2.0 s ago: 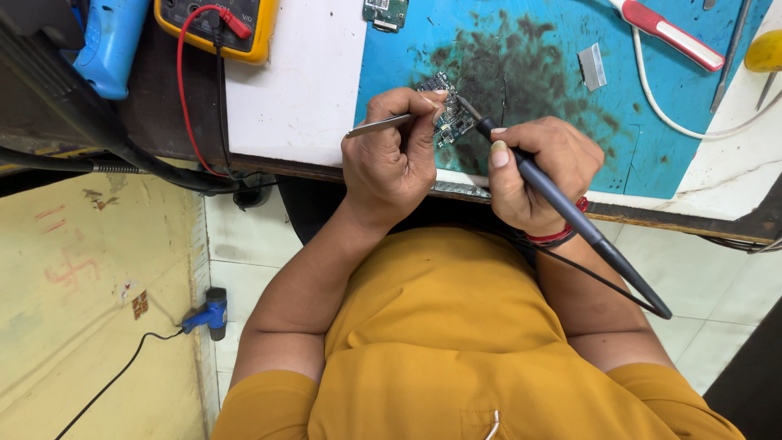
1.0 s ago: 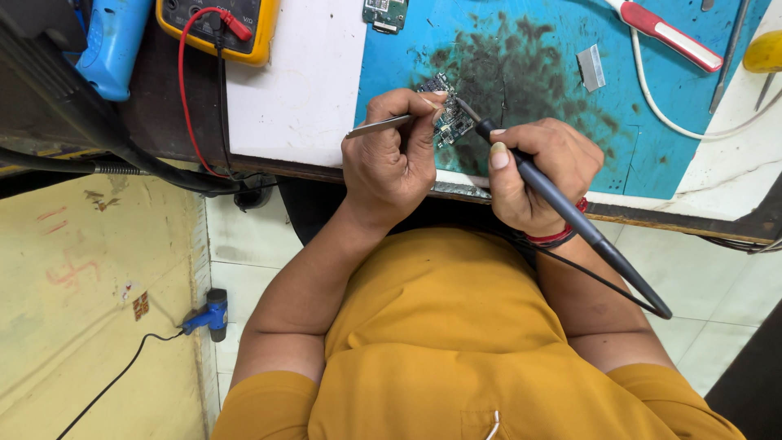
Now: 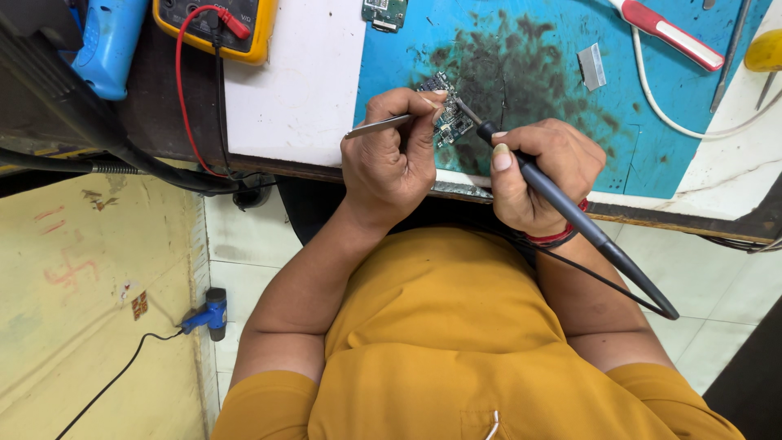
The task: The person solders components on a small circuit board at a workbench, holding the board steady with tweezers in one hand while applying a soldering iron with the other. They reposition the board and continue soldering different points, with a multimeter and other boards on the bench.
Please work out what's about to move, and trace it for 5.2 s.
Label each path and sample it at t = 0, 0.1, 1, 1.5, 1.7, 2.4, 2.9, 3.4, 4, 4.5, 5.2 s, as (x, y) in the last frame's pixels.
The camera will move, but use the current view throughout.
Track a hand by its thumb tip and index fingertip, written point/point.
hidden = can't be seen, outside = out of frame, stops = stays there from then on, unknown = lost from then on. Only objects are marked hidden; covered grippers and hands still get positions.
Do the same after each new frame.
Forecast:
soldering iron: (551, 192) (550, 192) (543, 177) (521, 165) (557, 174) (564, 189) stops
right hand: (500, 140)/(507, 142) (500, 141)/(507, 142) (510, 131)/(508, 111) (483, 137)/(515, 100) (510, 129)/(528, 108) (505, 134)/(515, 142) stops

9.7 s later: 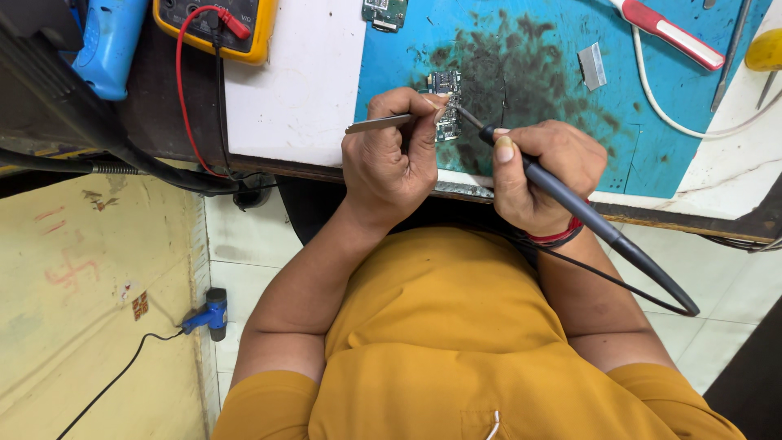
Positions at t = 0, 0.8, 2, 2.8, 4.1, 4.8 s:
soldering iron: (560, 192) (567, 193) (472, 122) (500, 111) (555, 115) (551, 188)
metal tweezers: (390, 121) (384, 109) (314, 94) outside outside (402, 116)
small circuit board: (442, 106) (442, 102) (440, 103) (460, 80) (459, 84) (465, 84)
left hand: (437, 107)/(424, 101) (431, 99)/(416, 90) (356, 84)/(339, 71) outside outside (450, 105)/(443, 95)
right hand: (504, 133)/(512, 143) (529, 141)/(535, 133) (449, 137)/(451, 74) (444, 106)/(495, 46) (523, 97)/(572, 51) (510, 138)/(524, 134)

